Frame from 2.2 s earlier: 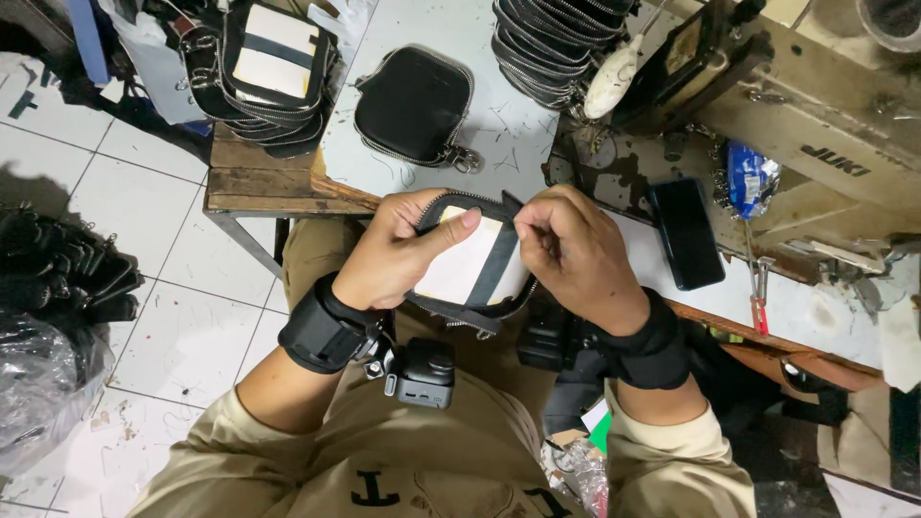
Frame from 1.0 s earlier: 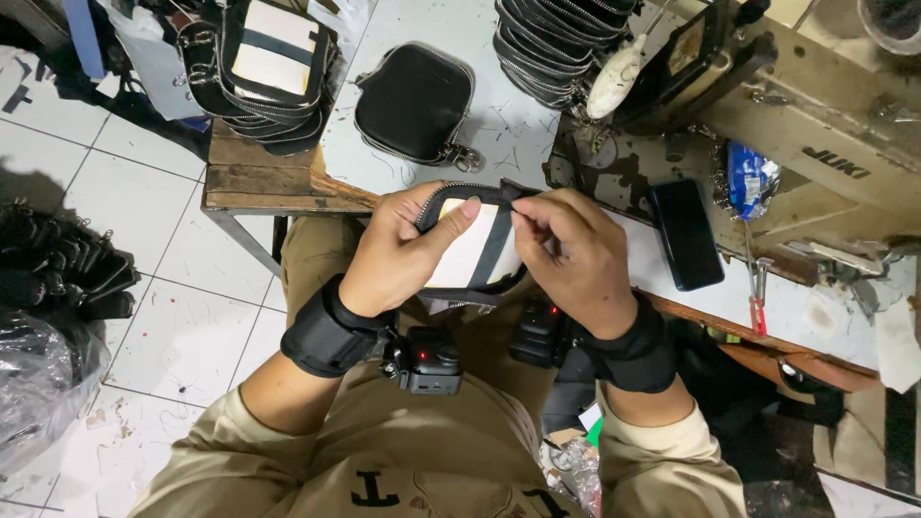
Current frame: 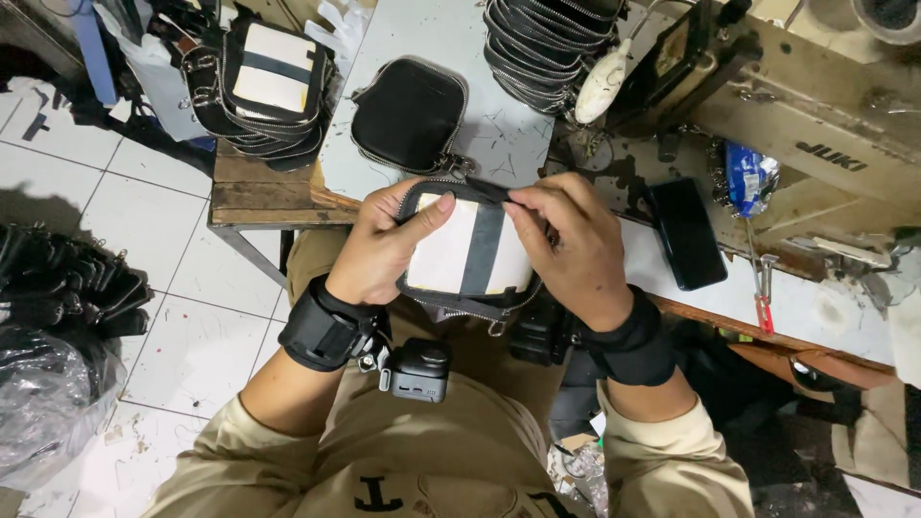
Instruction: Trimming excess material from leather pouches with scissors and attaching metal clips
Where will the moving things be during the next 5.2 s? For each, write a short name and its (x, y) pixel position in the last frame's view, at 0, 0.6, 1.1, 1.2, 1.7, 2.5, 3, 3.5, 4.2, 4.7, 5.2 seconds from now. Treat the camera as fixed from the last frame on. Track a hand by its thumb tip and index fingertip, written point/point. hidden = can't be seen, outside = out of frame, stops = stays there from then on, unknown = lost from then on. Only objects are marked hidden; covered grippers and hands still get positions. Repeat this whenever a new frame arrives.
black leather zip pouch with white striped backing and metal clip: (469, 248) (473, 191) (490, 150) (488, 143) (454, 132) (441, 130) (440, 134) (441, 134) (482, 171) (482, 180) (525, 155)
large scissors with reddish-brown handles: hidden hidden hidden hidden (572, 220) (527, 265) (527, 254) (563, 230) (544, 169) stops
left hand: (450, 201)/(456, 193) (472, 247)/(505, 241) (461, 260)/(407, 118) (454, 224)/(425, 141) (472, 207)/(468, 165) (467, 202)/(457, 159) (469, 206)/(460, 169) (459, 200)/(454, 162) (470, 236)/(476, 204) (464, 207)/(486, 182) (463, 198)/(453, 180)
right hand: (514, 204)/(517, 193) (561, 196)/(561, 156) (555, 183)/(579, 154) (555, 183)/(583, 151) (569, 234)/(593, 200) (545, 280)/(550, 235) (538, 282)/(538, 258) (562, 259)/(578, 219) (559, 195)/(575, 140) (529, 215)/(527, 219) (523, 216)/(548, 167)

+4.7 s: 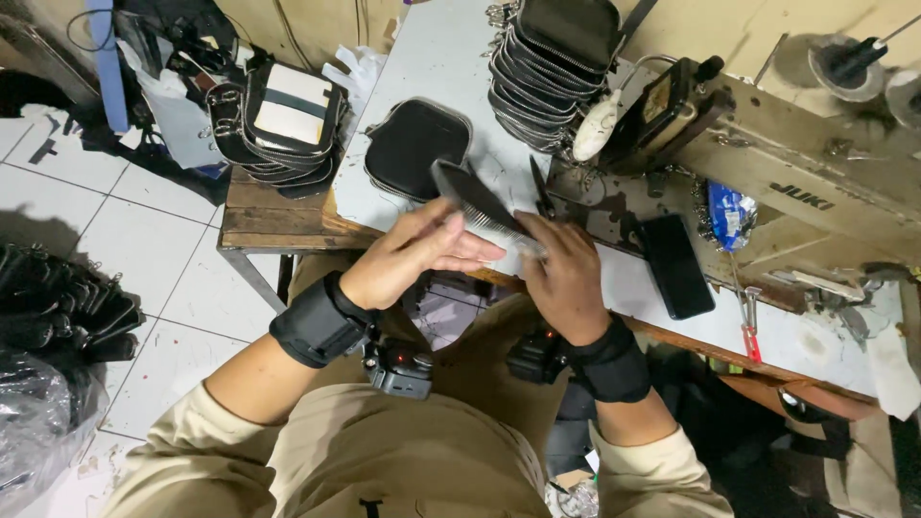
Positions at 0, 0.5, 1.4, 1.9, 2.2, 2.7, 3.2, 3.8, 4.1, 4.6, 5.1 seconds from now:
black leather zip pouch with white striped backing and metal clip: (484, 207) (522, 185) (485, 262) (479, 266) (475, 268) (479, 286) (476, 281) (468, 286) (464, 282) stops
left hand: (468, 230)/(487, 208) (465, 223)/(456, 207) (473, 237)/(481, 222) (465, 239)/(475, 213) (463, 243)/(473, 215) (472, 257)/(484, 235) (463, 251)/(477, 232) (474, 252)/(477, 231) (470, 255)/(478, 236) (464, 247)/(479, 231) (471, 250)/(475, 234)
right hand: (526, 239)/(524, 244) (521, 240)/(544, 196) (515, 205)/(524, 189) (546, 212)/(538, 224) (548, 215)/(541, 232) (543, 226)/(535, 246) (533, 238)/(525, 225) (519, 243)/(515, 242) (513, 243)/(519, 246) (522, 243)/(518, 231) (516, 239)/(514, 230)

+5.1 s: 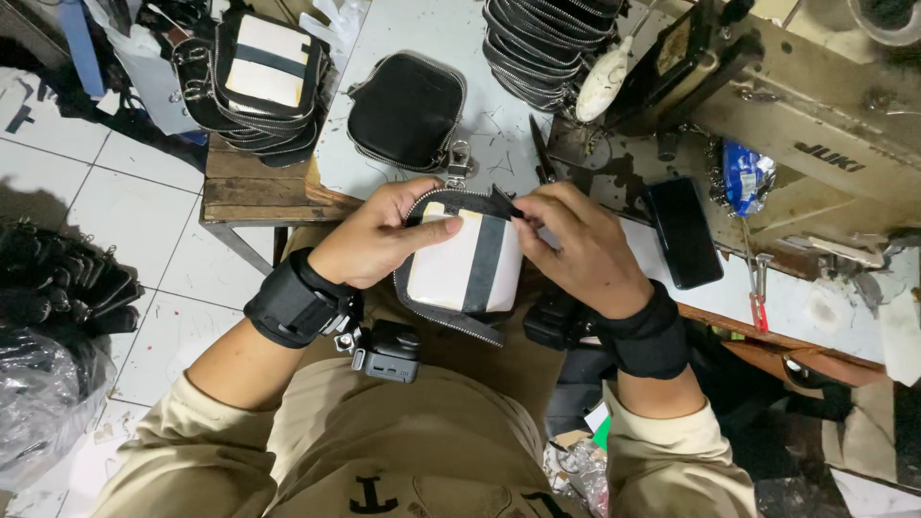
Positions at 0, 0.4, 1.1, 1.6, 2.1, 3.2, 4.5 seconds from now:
right hand: (519, 212)/(516, 203) (519, 213)/(517, 206) (551, 205)/(548, 206) (542, 208)/(541, 200) (501, 214)/(496, 198) (496, 204)/(505, 198) (493, 205)/(501, 198)

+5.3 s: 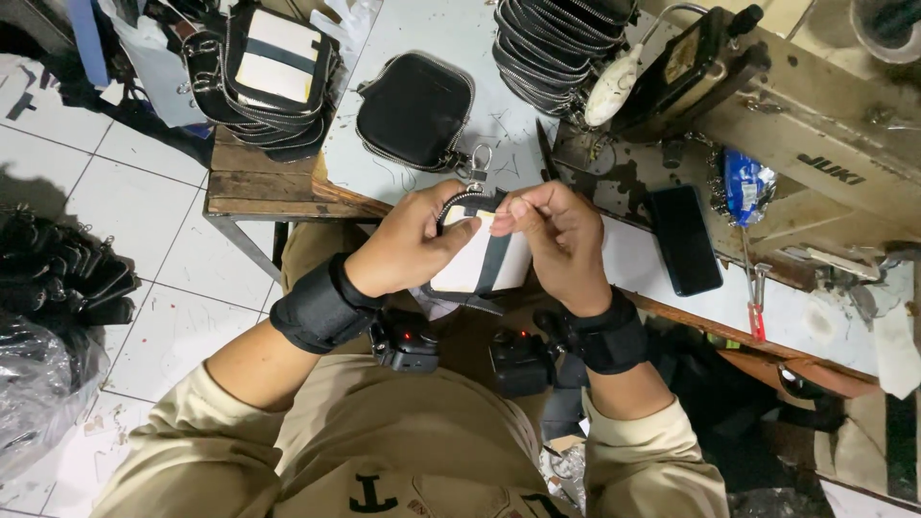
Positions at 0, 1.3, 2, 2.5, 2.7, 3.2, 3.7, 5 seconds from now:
black leather zip pouch with white striped backing and metal clip: (481, 250) (479, 257) (478, 255) (478, 253) (477, 251) (479, 252) (475, 239) (461, 205)
large scissors with reddish-brown handles: (550, 170) (550, 170) (550, 170) (550, 170) (550, 170) (550, 170) (550, 170) (583, 211)
left hand: (471, 219)/(482, 204) (474, 220)/(481, 208) (475, 221)/(480, 207) (474, 222)/(483, 206) (478, 219)/(486, 203) (477, 219)/(482, 201) (463, 209)/(472, 190) (432, 183)/(430, 161)
right hand: (517, 203)/(514, 213) (505, 205)/(510, 214) (500, 209)/(500, 205) (514, 212)/(511, 212) (517, 207)/(511, 205) (507, 206)/(503, 204) (556, 208)/(552, 202) (560, 260)/(577, 210)

